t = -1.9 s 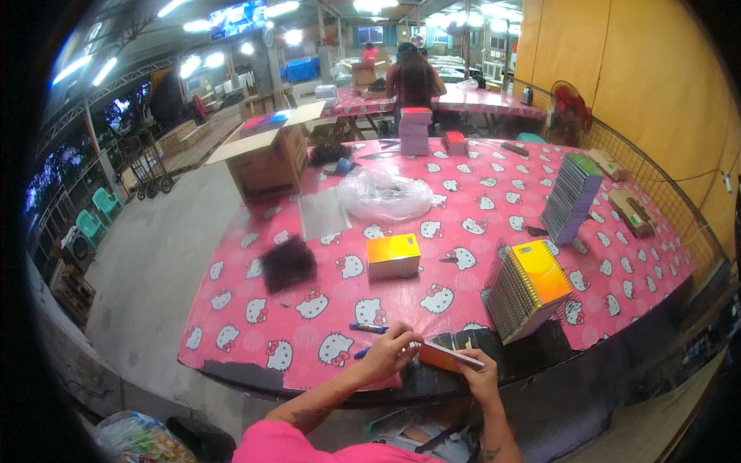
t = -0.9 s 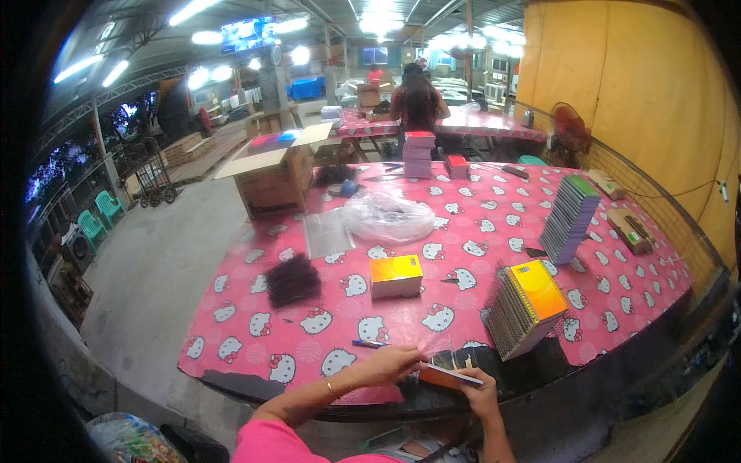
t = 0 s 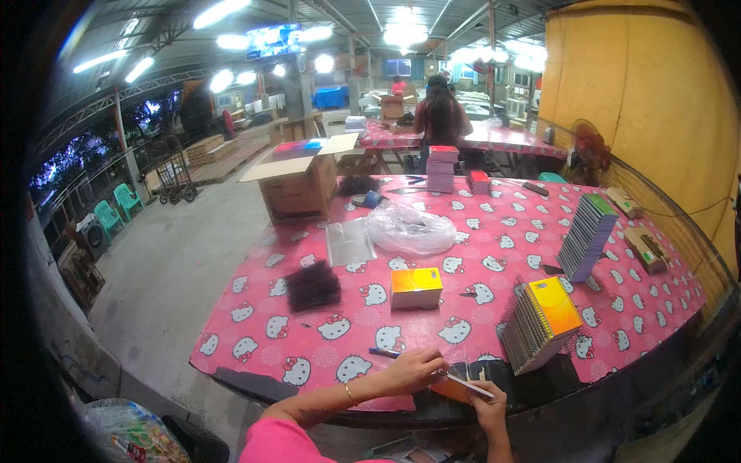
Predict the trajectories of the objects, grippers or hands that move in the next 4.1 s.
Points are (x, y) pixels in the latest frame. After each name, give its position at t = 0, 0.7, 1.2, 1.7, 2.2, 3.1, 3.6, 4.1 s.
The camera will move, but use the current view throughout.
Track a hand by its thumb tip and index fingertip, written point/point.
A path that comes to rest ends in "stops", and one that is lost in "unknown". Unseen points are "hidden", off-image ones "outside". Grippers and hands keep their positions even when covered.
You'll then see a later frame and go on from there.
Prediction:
left hand: (443, 379)/(441, 370) (444, 377)/(442, 367) (441, 378)/(441, 367) (444, 368)/(445, 358) (445, 380)/(455, 352) (446, 375)/(454, 364) (448, 372)/(452, 364) (442, 380)/(447, 371)
right hand: (467, 394)/(467, 386) (469, 390)/(472, 383) (470, 391)/(473, 383) (468, 387)/(473, 377) (474, 388)/(476, 380) (473, 392)/(476, 383) (470, 390)/(473, 381) (471, 394)/(484, 373)

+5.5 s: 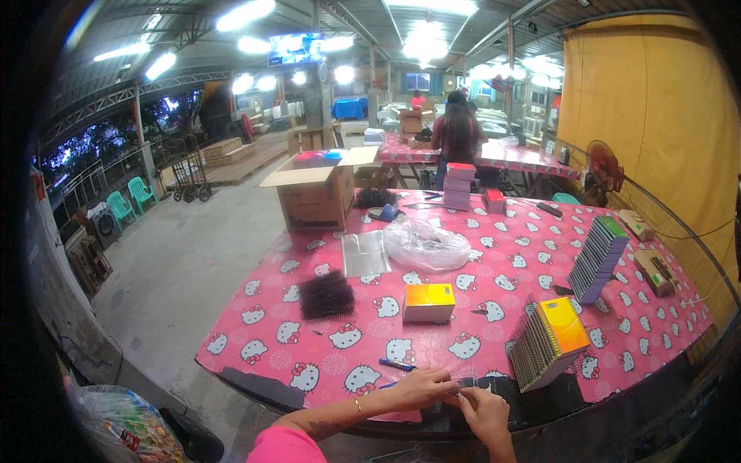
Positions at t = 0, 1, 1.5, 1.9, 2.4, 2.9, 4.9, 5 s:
yellow-orange spiral notebook: (463, 397) (473, 405) (479, 406) (491, 406) (483, 408) (485, 408) (489, 426) (486, 427)
left hand: (449, 398)/(457, 387) (458, 395)/(462, 387) (471, 413)/(474, 373) (474, 423)/(482, 383) (482, 418)/(488, 372) (478, 409)/(487, 391) (492, 403)/(487, 397) (490, 404)/(487, 398)
right hand: (462, 398)/(465, 391) (474, 411)/(475, 401) (480, 408)/(481, 398) (484, 406)/(485, 395) (475, 406)/(476, 395) (479, 408)/(477, 400) (501, 410)/(502, 396) (499, 411)/(500, 397)

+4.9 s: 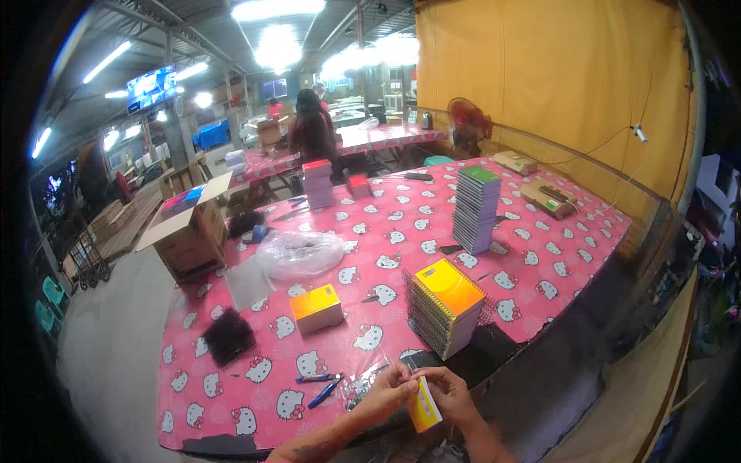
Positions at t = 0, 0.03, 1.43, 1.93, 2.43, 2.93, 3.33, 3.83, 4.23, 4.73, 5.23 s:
yellow-orange spiral notebook: (423, 405) (420, 407) (384, 384) (385, 383) (384, 382) (401, 376) (471, 291) (440, 279) (447, 280) (450, 285) (450, 285)
blue-handled pliers: (323, 385) (323, 385) (363, 396) (373, 404) (364, 389) (316, 378) stops
left hand: (414, 383)/(407, 378) (412, 384)/(408, 379) (350, 389)/(367, 393) (361, 395)/(378, 399) (374, 400)/(373, 384) (386, 370)/(390, 341) (440, 320)/(441, 303) (452, 304)/(443, 293) (434, 310)/(428, 298) (319, 307)/(311, 293) (313, 300)/(310, 299)
right hand: (424, 387)/(418, 374) (422, 389)/(417, 376) (388, 382)/(390, 374) (389, 383)/(390, 374) (389, 383)/(390, 374) (414, 376)/(403, 361) (464, 306)/(484, 272) (454, 276)/(457, 264) (460, 280)/(464, 259) (402, 394)/(399, 378) (385, 398)/(386, 385)

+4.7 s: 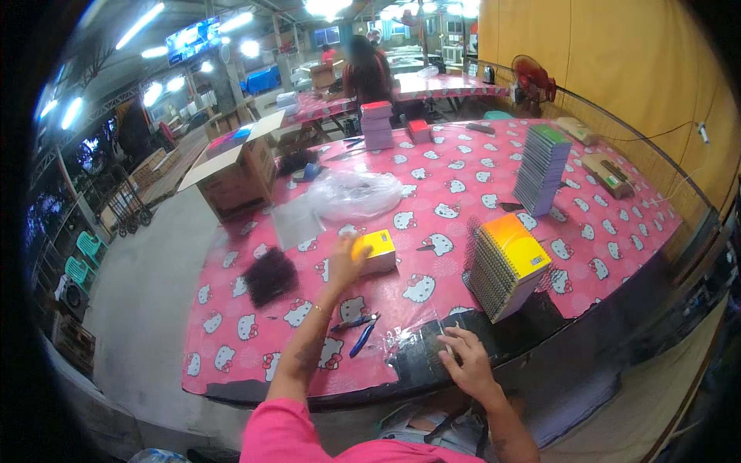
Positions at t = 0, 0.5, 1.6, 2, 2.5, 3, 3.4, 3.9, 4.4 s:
yellow-orange spiral notebook: (373, 245) (371, 248) (449, 346) (440, 343) (427, 342) stops
black spiral binding coil: hidden hidden hidden hidden hidden (297, 295) (408, 335) (410, 333) (372, 323)
left hand: (366, 252)/(358, 237) (359, 244)/(356, 242) (426, 350)/(436, 330) (408, 341)/(408, 317) (280, 303)/(278, 297) (302, 295)/(299, 286) (412, 357)/(421, 331) (410, 358)/(422, 332) (378, 329)/(377, 321)
right hand: (443, 355)/(443, 337) (423, 357)/(426, 342) (441, 357)/(450, 339) (437, 349)/(440, 337) (430, 352)/(431, 344) (433, 354)/(434, 341) stops

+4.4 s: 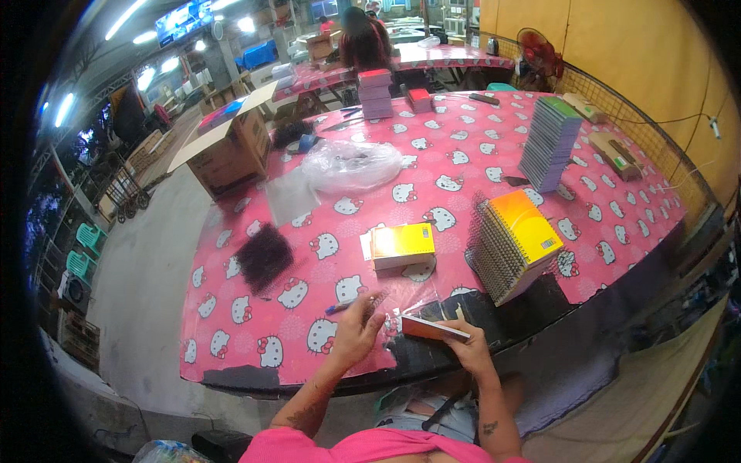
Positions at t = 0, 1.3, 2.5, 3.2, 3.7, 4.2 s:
yellow-orange spiral notebook: (433, 330) (432, 331) (454, 326) (457, 333) (452, 325) (455, 323)
black spiral binding coil: (373, 303) (392, 315) (433, 302) (445, 320) (454, 313) (463, 313)
left hand: (379, 310)/(378, 301) (403, 327)/(405, 315) (433, 346)/(423, 305) (449, 354)/(444, 308) (458, 370)/(463, 322) (457, 359)/(453, 321)
right hand: (442, 336)/(438, 325) (441, 338)/(437, 327) (452, 332)/(453, 319) (444, 337)/(446, 315) (450, 337)/(454, 314) (442, 349)/(466, 308)

